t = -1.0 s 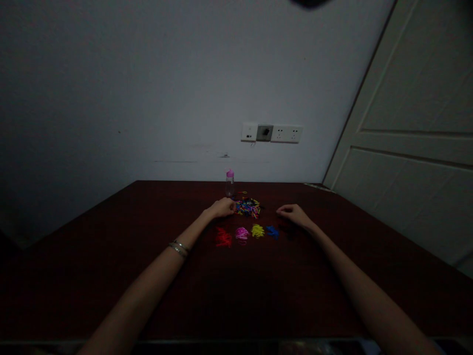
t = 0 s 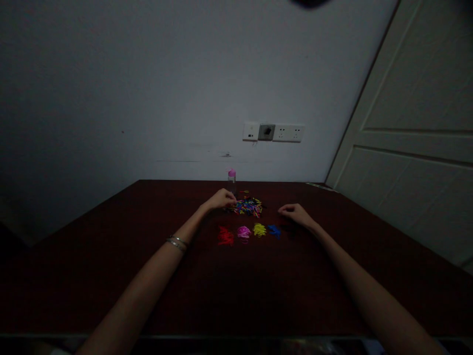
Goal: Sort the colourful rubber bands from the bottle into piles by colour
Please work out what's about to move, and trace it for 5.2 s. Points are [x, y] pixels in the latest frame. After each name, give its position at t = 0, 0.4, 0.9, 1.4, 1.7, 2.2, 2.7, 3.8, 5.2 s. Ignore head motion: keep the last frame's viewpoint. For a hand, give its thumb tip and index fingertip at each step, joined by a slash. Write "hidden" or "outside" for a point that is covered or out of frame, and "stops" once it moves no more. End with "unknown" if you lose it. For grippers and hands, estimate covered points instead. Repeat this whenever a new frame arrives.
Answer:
black rubber band: [236, 203] [241, 200] [275, 213] [290, 219] hidden hidden hidden hidden hidden
black rubber band: hidden hidden hidden hidden hidden hidden [266, 205] [286, 218] hidden
left hand: [236, 203]/[237, 204] [240, 199]/[240, 200] [274, 212]/[272, 213] [287, 216]/[283, 219] [240, 190]/[240, 195] [220, 191]/[220, 197] [218, 191]/[220, 197] [218, 191]/[219, 197] [223, 211]/[222, 210]
right hand: [280, 212]/[279, 213] [280, 212]/[278, 213] [282, 211]/[279, 212] [282, 211]/[280, 212] [280, 210]/[279, 212] [275, 209]/[273, 203] [268, 206]/[262, 200] [289, 218]/[283, 216] [281, 204]/[278, 205]

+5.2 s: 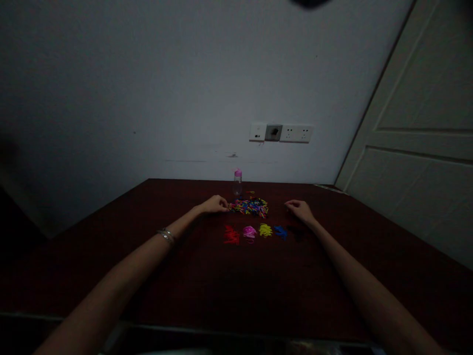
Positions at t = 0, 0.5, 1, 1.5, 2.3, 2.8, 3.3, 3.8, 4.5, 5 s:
yellow rubber band: [228, 210] [231, 210] [269, 222] hidden hidden hidden hidden hidden hidden hidden
yellow rubber band: hidden hidden hidden hidden hidden [267, 207] [270, 207] [269, 206] [263, 219] hidden
left hand: [228, 210]/[228, 210] [230, 211]/[232, 212] [267, 219]/[269, 220] [259, 202]/[258, 208] [220, 190]/[224, 197] [219, 190]/[223, 197] [218, 190]/[222, 196] [219, 190]/[222, 196] [224, 192]/[226, 199] [229, 205]/[230, 205]
right hand: [287, 205]/[285, 206] [287, 205]/[285, 206] [288, 205]/[286, 206] [288, 205]/[285, 206] [276, 208]/[273, 206] [269, 210]/[265, 207] [271, 208]/[267, 207] [272, 207]/[269, 204] [267, 220]/[262, 220] [279, 209]/[277, 210]

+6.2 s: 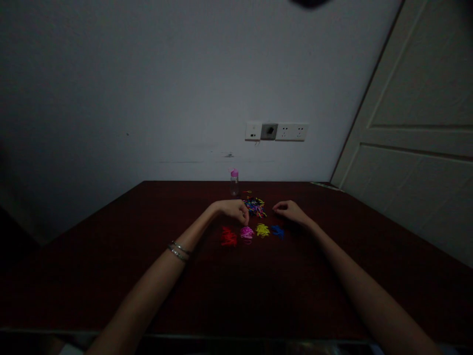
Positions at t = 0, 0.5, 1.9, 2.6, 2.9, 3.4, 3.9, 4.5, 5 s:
red rubber band: hidden hidden hidden hidden hidden hidden [263, 215] [263, 213] [232, 229]
left hand: [244, 223]/[246, 222] [244, 210]/[246, 211] [257, 215]/[261, 215] [259, 213]/[261, 213] [259, 211]/[260, 211] [259, 226]/[262, 226] [233, 197]/[235, 198] [222, 197]/[224, 199] [225, 198]/[225, 200]
right hand: [276, 211]/[273, 211] [268, 215]/[262, 210] [278, 214]/[275, 213] [276, 215]/[273, 214] [276, 215]/[273, 215] [276, 216]/[273, 215] [268, 216]/[264, 213] [266, 212]/[265, 213] [236, 228]/[236, 228]

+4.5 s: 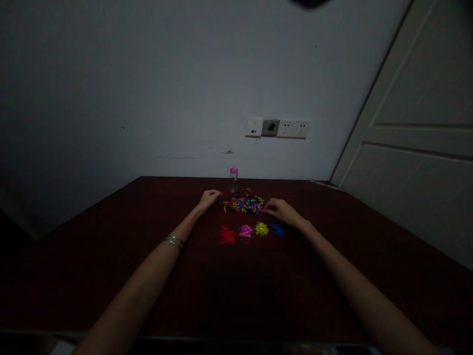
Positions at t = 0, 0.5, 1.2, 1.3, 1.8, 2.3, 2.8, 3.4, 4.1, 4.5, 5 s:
red rubber band: [262, 211] [231, 227] hidden hidden hidden hidden hidden hidden hidden hidden hidden
yellow rubber band: [225, 209] [225, 209] [226, 210] [226, 209] [227, 209] [261, 223] hidden hidden hidden hidden hidden
pink rubber band: hidden hidden hidden hidden hidden hidden hidden [261, 209] [247, 219] hidden hidden
left hand: [221, 194]/[222, 196] [223, 195]/[224, 197] [225, 209]/[225, 209] [224, 209]/[225, 209] [227, 208]/[228, 208] [260, 220]/[261, 221] [242, 206]/[243, 206] [218, 199]/[218, 198] [217, 199]/[219, 198] [222, 200]/[222, 200] [224, 207]/[224, 207]
right hand: [265, 210]/[264, 211] [235, 226]/[234, 226] [275, 200]/[274, 201] [281, 200]/[281, 200] [285, 201]/[285, 201] [284, 202]/[283, 202] [278, 208]/[276, 208] [268, 212]/[262, 206] [251, 219]/[245, 216] [255, 216]/[250, 215] [276, 206]/[274, 206]

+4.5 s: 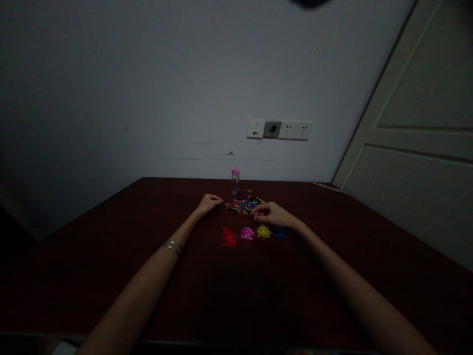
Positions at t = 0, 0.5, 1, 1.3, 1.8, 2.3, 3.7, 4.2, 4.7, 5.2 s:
yellow rubber band: hidden [226, 207] [243, 210] [259, 226] hidden hidden hidden hidden hidden hidden
blue rubber band: hidden hidden hidden hidden hidden hidden [252, 217] [253, 215] [273, 217] [283, 227]
left hand: [223, 201]/[223, 202] [226, 209]/[225, 208] [241, 210]/[243, 212] [257, 224]/[260, 226] [227, 198]/[228, 200] [221, 201]/[222, 202] [250, 219]/[250, 219] [251, 216]/[253, 217] [270, 215]/[273, 217] [287, 223]/[289, 224]
right hand: [257, 219]/[251, 217] [277, 208]/[275, 209] [279, 209]/[276, 209] [279, 209]/[275, 210] [270, 213]/[267, 211] [268, 216]/[261, 212] [276, 210]/[273, 208] [281, 206]/[277, 206] stops

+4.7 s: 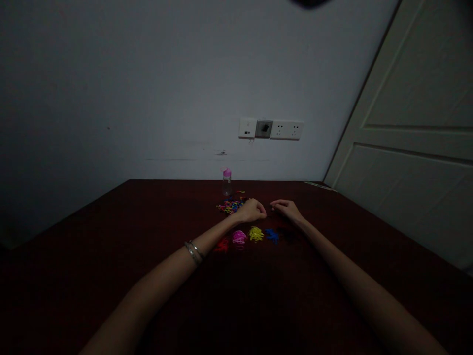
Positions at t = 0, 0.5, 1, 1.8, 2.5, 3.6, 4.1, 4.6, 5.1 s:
blue rubber band: [265, 218] [275, 228] hidden hidden hidden hidden hidden hidden hidden
black rubber band: hidden hidden hidden [256, 212] [281, 219] hidden hidden hidden hidden
red rubber band: hidden hidden hidden hidden hidden [258, 211] [247, 211] [221, 234] hidden
left hand: [262, 216]/[266, 217] [279, 224]/[281, 224] [234, 198]/[233, 201] [220, 194]/[220, 201] [220, 195]/[220, 201] [221, 198]/[222, 204] [227, 203]/[227, 205] [228, 211]/[230, 211] [225, 216]/[227, 215]
right hand: [274, 206]/[271, 205] [275, 205]/[271, 205] [271, 214]/[269, 213] [260, 216]/[257, 215] [285, 218]/[280, 214] [266, 217]/[256, 214] [254, 216]/[246, 212] [230, 238]/[219, 233] [262, 205]/[257, 201]

